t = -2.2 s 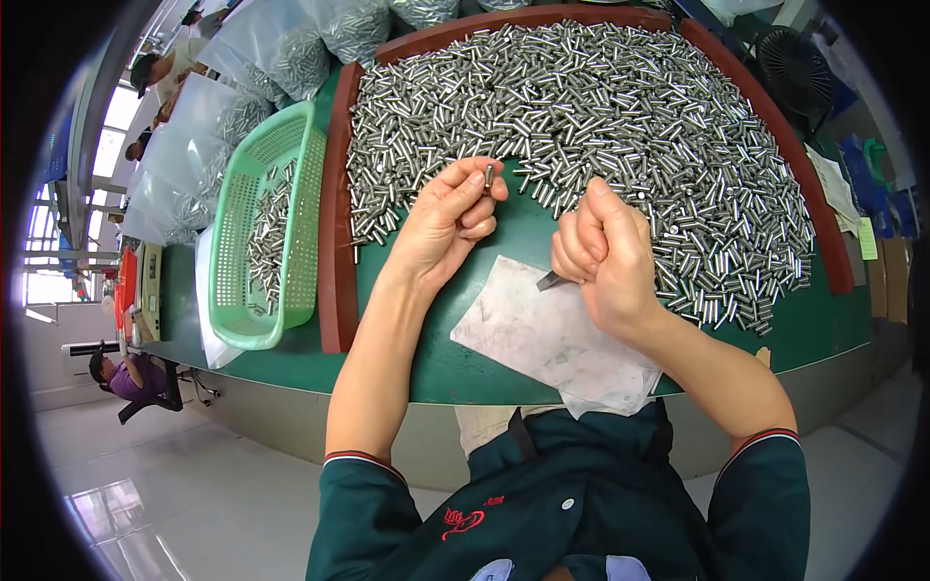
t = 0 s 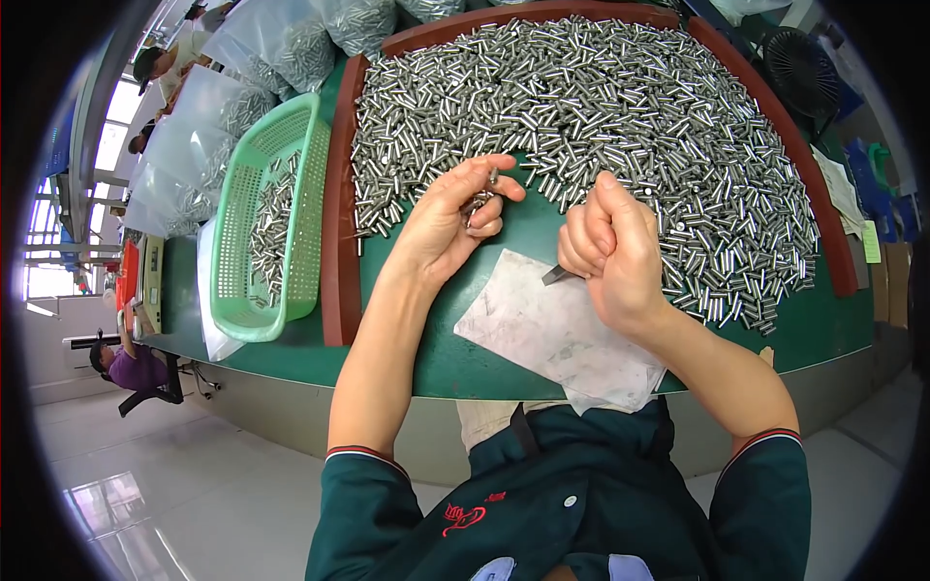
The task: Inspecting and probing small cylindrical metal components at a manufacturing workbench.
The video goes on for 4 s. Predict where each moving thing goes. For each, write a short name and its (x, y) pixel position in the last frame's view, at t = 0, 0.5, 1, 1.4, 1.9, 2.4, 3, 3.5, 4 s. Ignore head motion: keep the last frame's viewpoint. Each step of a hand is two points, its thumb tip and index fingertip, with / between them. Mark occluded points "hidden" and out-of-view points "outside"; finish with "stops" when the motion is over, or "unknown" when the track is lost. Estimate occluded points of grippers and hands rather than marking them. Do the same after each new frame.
small metal pin: hidden hidden hidden hidden hidden (521, 178) (503, 170) (488, 168) hidden
left hand: (481, 165)/(504, 165) (524, 186)/(515, 178) (488, 171)/(494, 173) (489, 169)/(504, 162) (476, 153)/(500, 167) (520, 185)/(514, 175) (489, 169)/(499, 165) (470, 150)/(503, 164) (521, 180)/(515, 170)

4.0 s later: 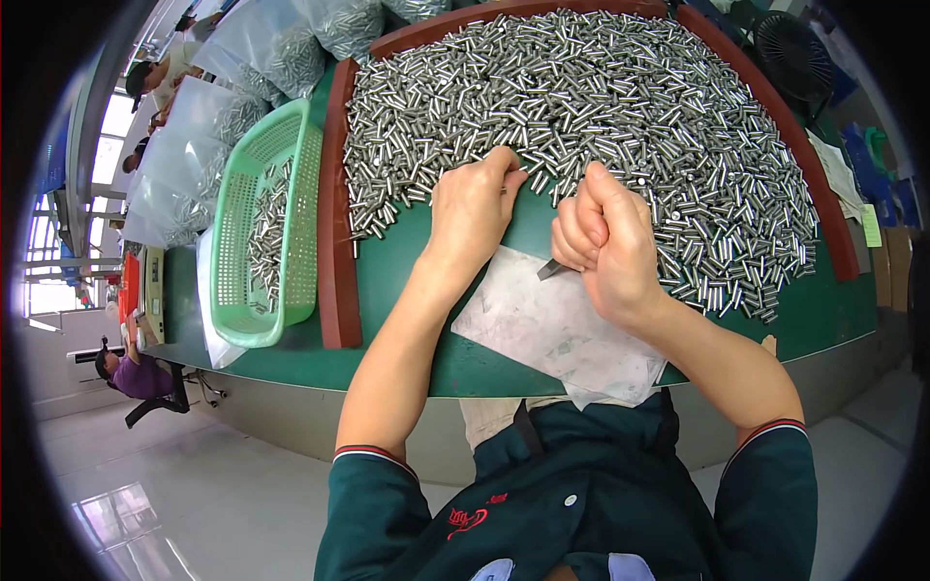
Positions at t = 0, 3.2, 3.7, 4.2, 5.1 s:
left hand: (515, 175)/(508, 165) (459, 162)/(475, 162) (459, 163)/(482, 157) (453, 157)/(478, 158) (494, 178)/(481, 170)

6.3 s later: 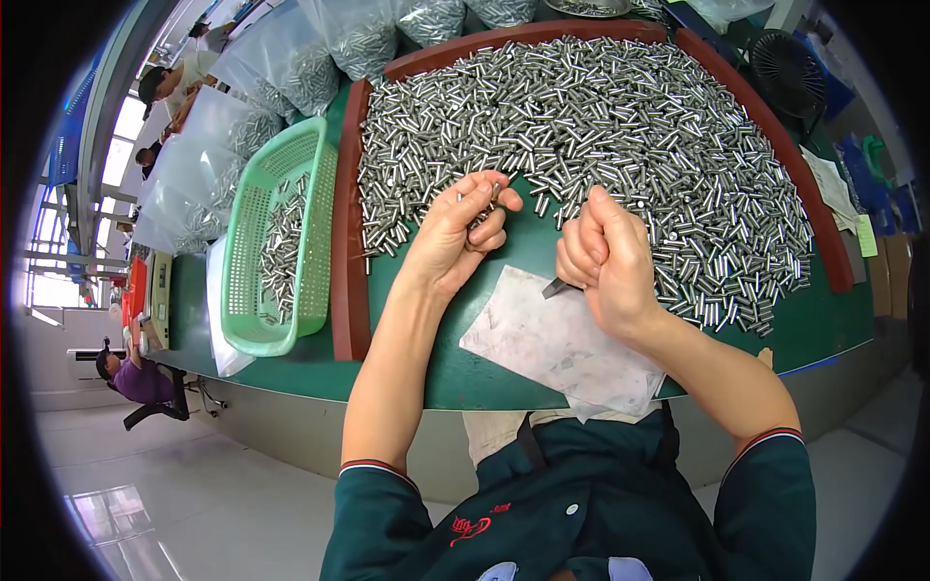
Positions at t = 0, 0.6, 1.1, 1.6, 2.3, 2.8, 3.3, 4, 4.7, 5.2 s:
flat metal hand tool with wrapped handle: hidden (557, 289) (558, 297) (751, 498) (705, 355) (705, 365) (715, 373) (725, 364) (736, 358) (728, 359)
stained white cloth: (557, 341) (557, 341) (557, 341) (557, 341) (578, 347) (590, 352) (584, 356) stops
large pile of metal pins: (599, 142) (599, 142) (599, 142) (599, 142) (599, 142) (609, 151) (604, 156) (594, 177) stops
handful of metal pins: (481, 215) (430, 209) hidden hidden hidden hidden hidden hidden hidden hidden
left hand: (484, 183)/(498, 181) (419, 170)/(442, 172) (253, 215)/(229, 212) (229, 299)/(200, 285) (539, 252)/(537, 229) (728, 182)/(717, 133) (638, 183)/(633, 159) (498, 249)/(486, 206) (617, 184)/(584, 102) (631, 109)/(613, 76)

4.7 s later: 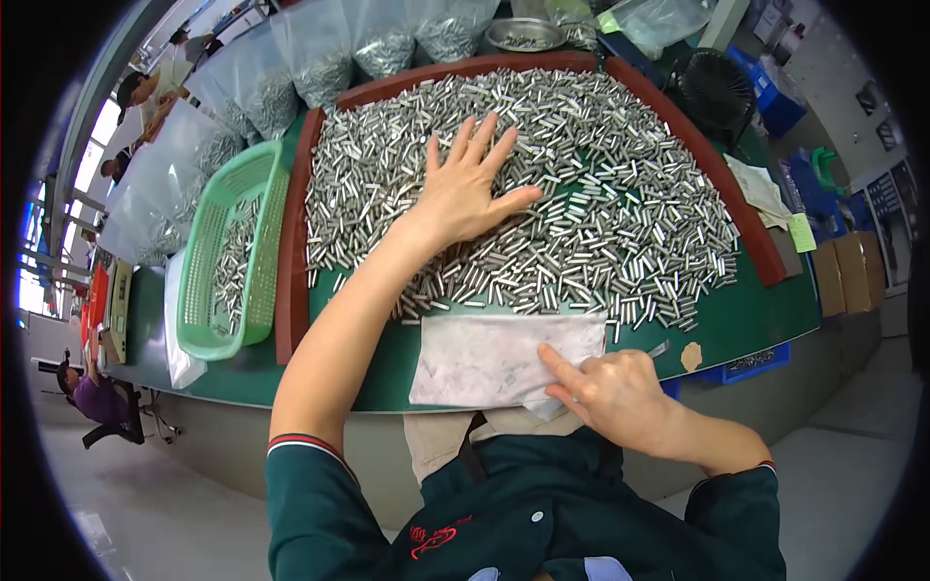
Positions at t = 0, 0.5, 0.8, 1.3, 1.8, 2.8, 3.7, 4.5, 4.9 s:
flat metal hand tool with wrapped handle: (655, 352) (648, 354) (601, 321) (625, 258) (623, 238) (705, 182) (713, 182) (704, 183) (713, 177)
left hand: (531, 202)/(504, 131) (551, 135)/(537, 106) (488, 160)/(482, 143) (518, 99)/(510, 80) (458, 150)/(454, 142) (483, 140)/(475, 128) (451, 135)/(446, 122) (508, 171)/(481, 140) (448, 215)/(443, 194)
right hand: (553, 394)/(546, 354) (547, 399)/(544, 356) (558, 289)/(557, 257) (598, 222)/(594, 211) (593, 210)/(594, 203) (683, 141)/(683, 139) (690, 140)/(688, 136) (687, 146)/(688, 144) (690, 138)/(686, 133)

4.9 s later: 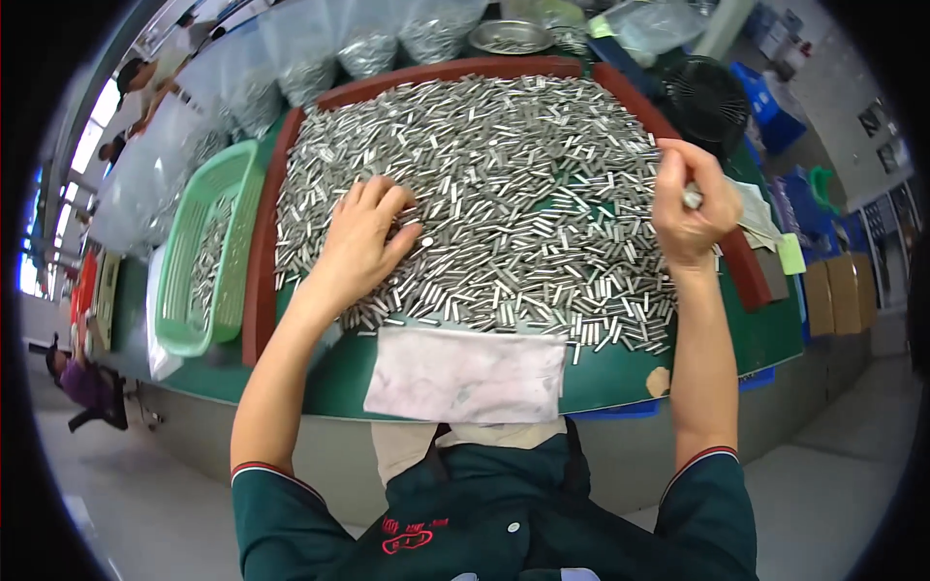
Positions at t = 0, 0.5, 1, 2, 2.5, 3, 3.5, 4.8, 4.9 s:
flat metal hand tool with wrapped handle: (692, 196) (692, 210) (676, 212) (757, 255) (802, 285) (656, 268) (639, 264) (624, 256) (620, 255)
left hand: (410, 227)/(406, 205) (379, 193)/(379, 183) (411, 170)/(423, 154) (367, 189)/(389, 181) (382, 188)/(399, 181) (417, 201)/(424, 193) (410, 196)/(433, 193) (402, 194)/(407, 188) (404, 197)/(413, 184)
right hand: (669, 152)/(664, 147) (668, 163)/(661, 154) (650, 168)/(644, 158) (739, 164)/(703, 156) (834, 258)/(806, 201) (642, 213)/(632, 189) (622, 216)/(606, 193) (600, 211)/(586, 193) (595, 211)/(583, 193)

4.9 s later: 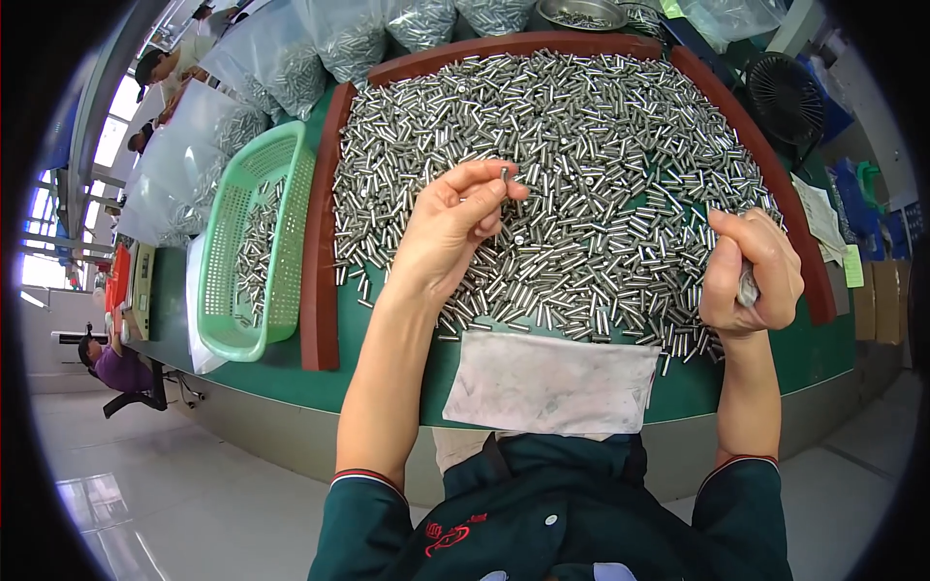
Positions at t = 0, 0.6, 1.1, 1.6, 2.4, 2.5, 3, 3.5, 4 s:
flat metal hand tool with wrapped handle: (747, 283) (749, 283) (744, 280) (737, 276) (728, 274) (727, 274) (723, 273) (721, 276) hidden
left hand: (500, 182)/(508, 168) (516, 198)/(503, 212) (516, 229)/(507, 219) (499, 215)/(498, 208) (491, 245)/(498, 225) (493, 253)/(497, 235) (512, 256)/(507, 252) (493, 185)/(495, 184) (505, 197)/(513, 187)
right hand: (724, 229)/(720, 212) (727, 224)/(722, 212) (722, 223)/(717, 211) (712, 222)/(705, 208) (703, 222)/(694, 209) unknown

